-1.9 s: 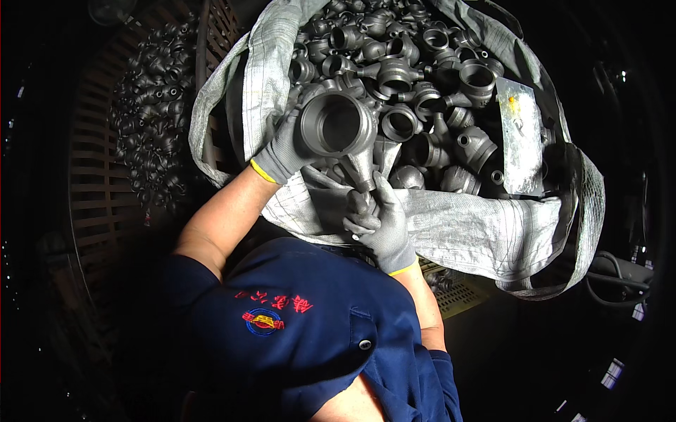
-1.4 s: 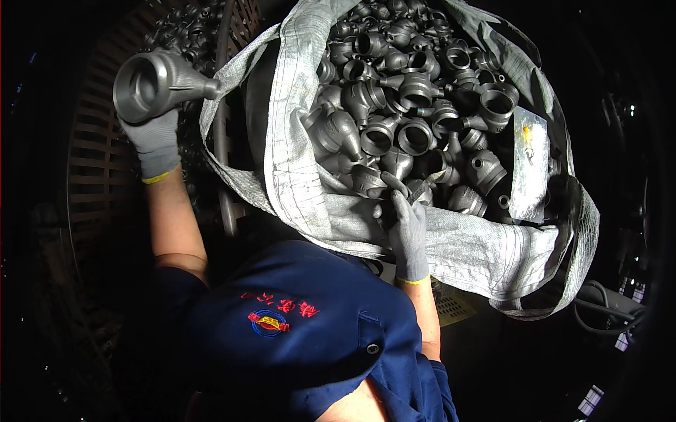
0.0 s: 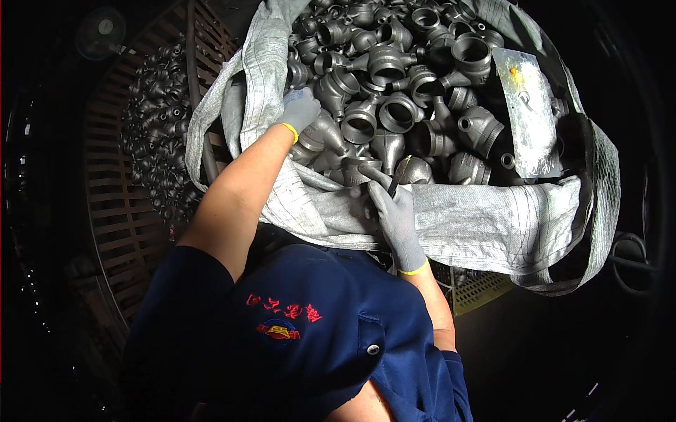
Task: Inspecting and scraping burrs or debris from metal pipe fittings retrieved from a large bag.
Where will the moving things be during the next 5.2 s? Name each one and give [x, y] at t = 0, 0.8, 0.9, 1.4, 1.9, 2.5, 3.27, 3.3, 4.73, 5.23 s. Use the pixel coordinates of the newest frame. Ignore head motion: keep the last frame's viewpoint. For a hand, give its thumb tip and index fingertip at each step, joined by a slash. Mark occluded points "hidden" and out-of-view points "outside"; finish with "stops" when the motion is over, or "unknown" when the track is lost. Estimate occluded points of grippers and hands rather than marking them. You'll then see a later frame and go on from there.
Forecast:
gray metal pipe fitting: [321, 135] [321, 135] [321, 135] [320, 135] [343, 139] [363, 146] [369, 141] [371, 140] [360, 124] [372, 152]
pointed metal scraper blade: [398, 177] [388, 162] [387, 158] [394, 158] [420, 155] [427, 163] [416, 167] [417, 168] [423, 164] [436, 151]
left hand: [316, 98]/[309, 93] [298, 108]/[300, 105] [296, 130]/[299, 118] [303, 132]/[310, 119] [323, 98]/[325, 99] [335, 90]/[360, 88] [338, 97]/[363, 77] [337, 97]/[362, 76] [323, 105]/[340, 94] [349, 152]/[336, 94]
right hand: [371, 181]/[361, 168] [364, 170]/[361, 154] [360, 172]/[358, 156] [363, 172]/[368, 151] [379, 170]/[388, 141] [392, 178]/[383, 155] [390, 184]/[370, 180] [390, 183]/[370, 181] [382, 168]/[398, 136] [396, 189]/[390, 175]

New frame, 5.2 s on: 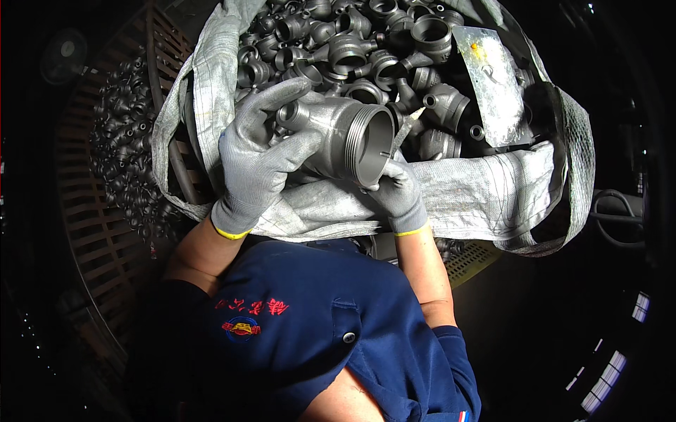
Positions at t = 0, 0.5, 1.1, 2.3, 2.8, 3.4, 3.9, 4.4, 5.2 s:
gray metal pipe fitting: [340, 138] [347, 153] [343, 155] [315, 149] [323, 152] [319, 157] [315, 161] [298, 196] [274, 303]
pointed metal scraper blade: [405, 130] [408, 127] [408, 131] [404, 133] [388, 131] [377, 152] [402, 144] [395, 178] [371, 227]
left hand: [318, 140]/[299, 85] [323, 166]/[319, 119] [312, 173]/[301, 139] [281, 135]/[283, 110] [321, 171]/[318, 145] [307, 177]/[308, 160] [282, 180]/[279, 161] [288, 198]/[275, 173] [279, 324]/[243, 317]
right hand: [368, 172]/[361, 159] [360, 167]/[363, 152] [385, 152]/[358, 137] [368, 137]/[357, 135] [356, 144]/[355, 140] [342, 167]/[344, 147] [354, 161]/[350, 142] [346, 202]/[337, 172] [316, 267]/[297, 245]

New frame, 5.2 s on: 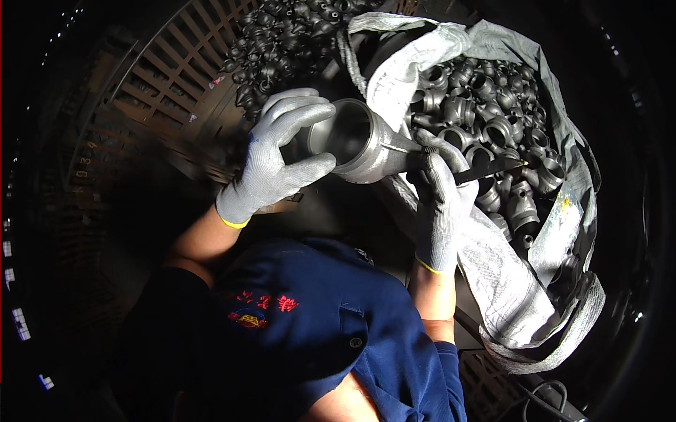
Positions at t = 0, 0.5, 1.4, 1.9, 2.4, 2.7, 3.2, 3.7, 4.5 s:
gray metal pipe fitting: [359, 142] [187, 177] [163, 200] [170, 207] [202, 212] [210, 234] hidden hidden hidden
pointed metal scraper blade: [487, 170] [235, 113] [186, 171] [206, 186] [238, 227] [296, 227] [271, 204] [419, 204] [483, 210]
left hand: [330, 163]/[331, 115] [187, 191]/[192, 184] [151, 206]/[166, 201] [165, 211]/[172, 206] [204, 214]/[207, 207] [216, 224]/[220, 225] [139, 161]/[145, 151] [429, 113]/[441, 105] [461, 133]/[463, 133]
right hand: [427, 155]/[422, 137] [211, 138]/[210, 141] [171, 189]/[170, 187] [189, 192]/[186, 189] [233, 237]/[230, 235] [271, 239]/[267, 236] [263, 229]/[261, 229] [411, 228]/[399, 206] [467, 224]/[462, 210]

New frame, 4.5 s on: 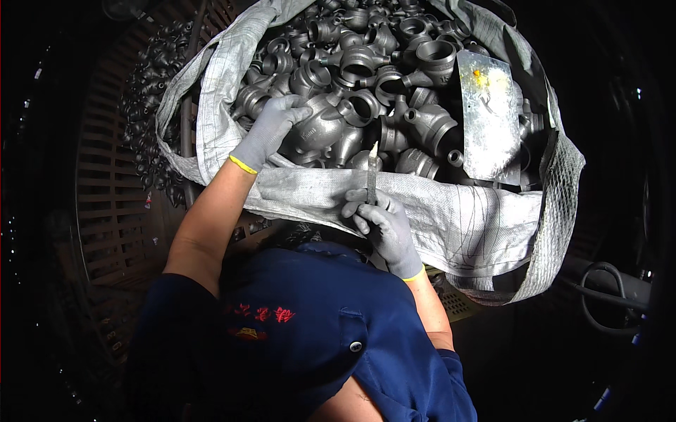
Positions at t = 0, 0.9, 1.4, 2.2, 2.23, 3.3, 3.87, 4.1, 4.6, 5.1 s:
gray metal pipe fitting: [318, 126] [329, 113] [299, 123] [299, 122] [299, 121] [310, 119] [307, 123] [302, 122] [290, 120] [272, 108]
pointed metal scraper blade: [372, 174] [377, 137] [365, 135] [371, 140] [371, 140] [381, 135] [375, 130] [364, 126] [357, 138] [321, 130]
left hand: [309, 113]/[314, 107] [288, 92]/[299, 89] [271, 93]/[284, 85] [268, 93]/[283, 92] [268, 93]/[283, 92] [264, 98]/[280, 95] [265, 95]/[276, 86] [263, 89]/[279, 86] [265, 90]/[271, 79] [248, 95]/[276, 82]
right hand: [362, 204]/[349, 193] [347, 156]/[339, 152] [337, 146]/[341, 130] [339, 148]/[343, 135] [337, 149]/[343, 134] [360, 147]/[342, 157] [355, 154]/[340, 158] [344, 149]/[328, 151] [329, 150]/[319, 153] [303, 146]/[279, 175]

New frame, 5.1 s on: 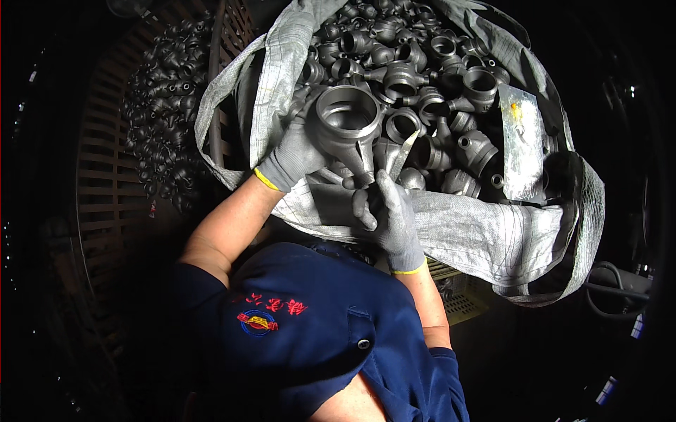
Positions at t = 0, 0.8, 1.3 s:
gray metal pipe fitting: [348, 127] [182, 183] hidden
pointed metal scraper blade: [402, 156] [417, 159] [413, 160]
left hand: [317, 109]/[345, 98] [163, 186]/[173, 173] [150, 129]/[159, 120]
right hand: [387, 171]/[354, 197] [394, 170]/[376, 173] [388, 173]/[373, 172]

